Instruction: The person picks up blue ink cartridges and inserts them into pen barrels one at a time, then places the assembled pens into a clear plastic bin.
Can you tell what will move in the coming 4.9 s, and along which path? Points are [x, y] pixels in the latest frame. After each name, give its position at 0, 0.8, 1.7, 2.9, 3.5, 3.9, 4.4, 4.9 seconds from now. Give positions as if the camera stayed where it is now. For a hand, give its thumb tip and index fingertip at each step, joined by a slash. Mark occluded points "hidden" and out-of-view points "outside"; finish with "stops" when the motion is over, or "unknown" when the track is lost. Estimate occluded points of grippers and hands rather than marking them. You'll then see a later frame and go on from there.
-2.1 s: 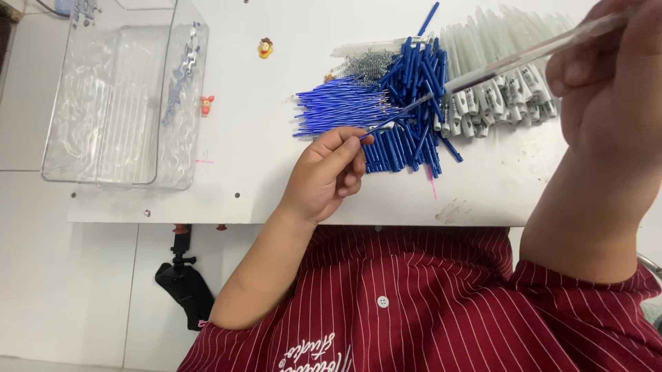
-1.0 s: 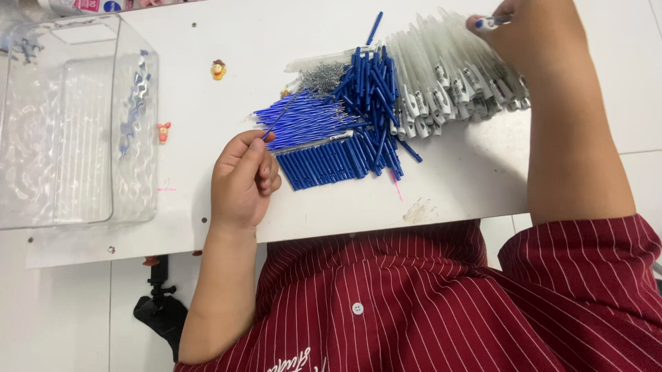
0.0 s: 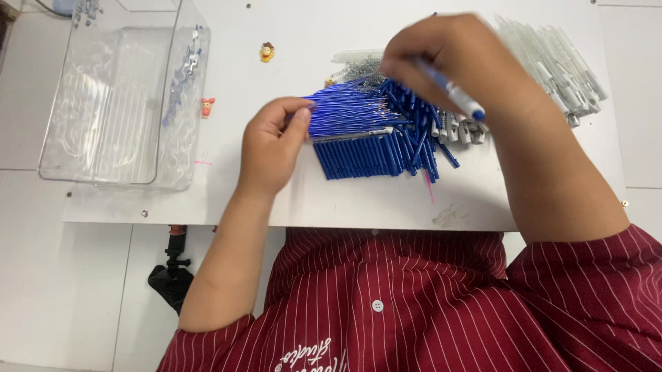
blue and white click pen: [447, 87] [528, 116] hidden [476, 183] [514, 170] [494, 156] [504, 176] [473, 186]
clear pen with white clip: hidden hidden [123, 53] [383, 147] [377, 167] [380, 190] [366, 183] [372, 192]
blue plastic pen plunger: hidden hidden hidden hidden [395, 105] [418, 137] [402, 114] [403, 120]
left hand: [306, 115]/[316, 108] [132, 70]/[139, 54] [102, 98]/[112, 87] [385, 155]/[401, 121] [383, 171]/[387, 131] [388, 203]/[412, 142] [374, 186]/[396, 123] [382, 192]/[398, 126]
right hand: [380, 69]/[381, 69] [477, 80]/[483, 60] [565, 93]/[564, 82] [405, 161]/[422, 151] [450, 125]/[417, 126] [426, 125]/[415, 126] [449, 143]/[419, 122] [411, 157]/[395, 133]

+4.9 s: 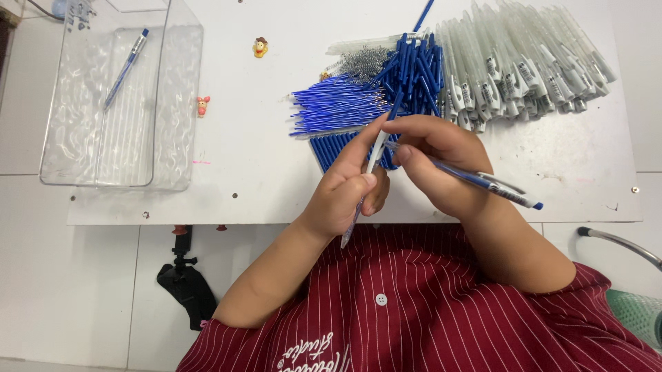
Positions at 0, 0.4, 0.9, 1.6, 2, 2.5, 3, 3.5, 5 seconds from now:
blue and white click pen: [468, 177] [491, 182] [590, 84] [448, 189] [321, 187] [313, 201] [331, 192] [397, 192] hidden
clear pen with white clip: [365, 186] [363, 187] [340, 175] [270, 168] [257, 158] [245, 163] [254, 162] [299, 160] hidden
blue plastic pen plunger: [394, 111] [387, 115] [480, 73] [343, 142] [284, 172] hidden hidden hidden hidden
left hand: [375, 185]/[390, 117] [376, 191]/[384, 116] [354, 168]/[359, 112] [279, 157]/[255, 106] [260, 147]/[227, 110] [241, 144]/[212, 114] [255, 143]/[226, 111] [278, 120]/[283, 106] [318, 139]/[327, 136]
right hand: [403, 148]/[387, 125] [436, 139]/[404, 124] [510, 38]/[505, 36] [386, 163]/[377, 147] [303, 158]/[295, 148] [295, 178]/[293, 169] [313, 163]/[314, 159] [367, 165]/[357, 153] unknown

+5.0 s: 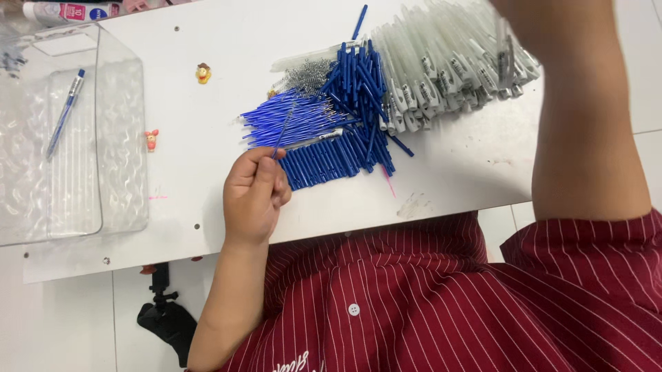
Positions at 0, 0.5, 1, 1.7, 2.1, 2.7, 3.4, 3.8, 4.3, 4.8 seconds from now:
blue and white click pen: hidden [522, 1] [512, 2] [390, 75] [324, 98] [473, 78] [486, 119] [417, 121] [410, 125] [428, 107]
thin blue ink cartridge: [283, 129] [275, 134] [272, 136] [247, 146] hidden hidden hidden hidden hidden hidden
clear pen with white clip: [65, 114] [65, 114] [65, 114] [65, 114] [65, 114] [67, 109] [165, 68] [330, 97] [334, 103] [337, 119]
blue plastic pen plunger: hidden hidden hidden hidden hidden hidden hidden [329, 41] [334, 48] [340, 67]
left hand: [268, 159]/[277, 155] [260, 163]/[269, 156] [259, 161]/[268, 157] [257, 139]/[265, 134] [269, 137]/[273, 131] [48, 117]/[34, 111] [156, 99]/[175, 86] [330, 109]/[345, 94] [329, 114]/[338, 97] [331, 132]/[336, 86]

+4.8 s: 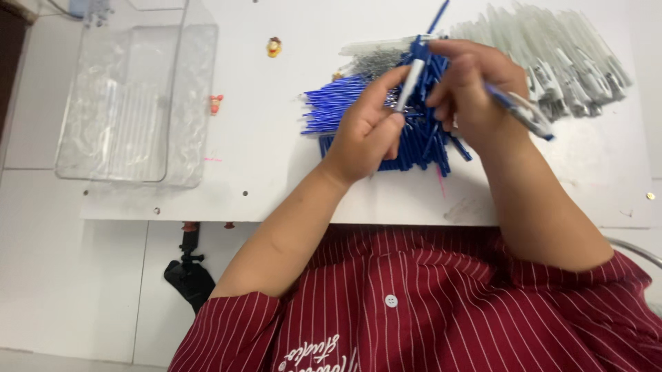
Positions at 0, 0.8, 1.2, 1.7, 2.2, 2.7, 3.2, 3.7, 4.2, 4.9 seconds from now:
blue and white click pen: [509, 103] [530, 80] [473, 117] [469, 122] [496, 132] [543, 89] [501, 78] [447, 87] [465, 128] [626, 76]
clear pen with white clip: [401, 105] [383, 126] [378, 120] [380, 113] [372, 105] [391, 121] [364, 120] [371, 114] [400, 94] [508, 39]
blue plastic pen plunger: [421, 51] [421, 73] [406, 61] [406, 62] [399, 45] [465, 49] [472, 40] hidden hidden hidden
left hand: [398, 116]/[412, 70] [393, 130]/[418, 64] [389, 117]/[404, 54] [389, 113]/[400, 55] [377, 92]/[391, 52] [403, 110]/[426, 88] [373, 85]/[381, 65] [382, 94]/[385, 72] [360, 81]/[359, 77] [405, 106]/[420, 107]
right hand: [460, 54]/[435, 48] [475, 35]/[444, 43] [413, 101]/[404, 86] [413, 100]/[400, 88] [434, 87]/[409, 81] [472, 47]/[470, 51] [468, 48]/[473, 29] [452, 71]/[460, 54] [403, 109]/[404, 86] [566, 5]/[548, 15]

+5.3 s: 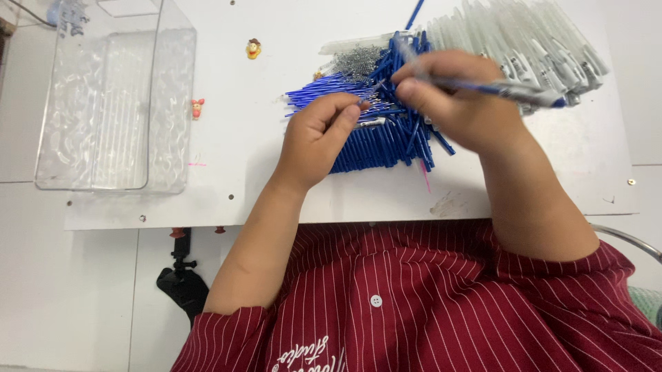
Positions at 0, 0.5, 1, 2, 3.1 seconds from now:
blue and white click pen: [491, 89] [449, 63] [392, 90] [520, 25] [473, 9]
clear pen with white clip: [416, 64] [401, 38] [375, 51] hidden hidden
thin blue ink cartridge: [362, 102] [331, 105] hidden hidden hidden
left hand: [357, 111]/[368, 105] [331, 109]/[338, 103] [326, 103]/[329, 93] [282, 95]/[290, 93] [281, 97]/[290, 94]
right hand: [404, 83]/[397, 79] [391, 61]/[388, 69] [371, 69]/[402, 76] [522, 34]/[541, 52] [503, 15]/[499, 14]

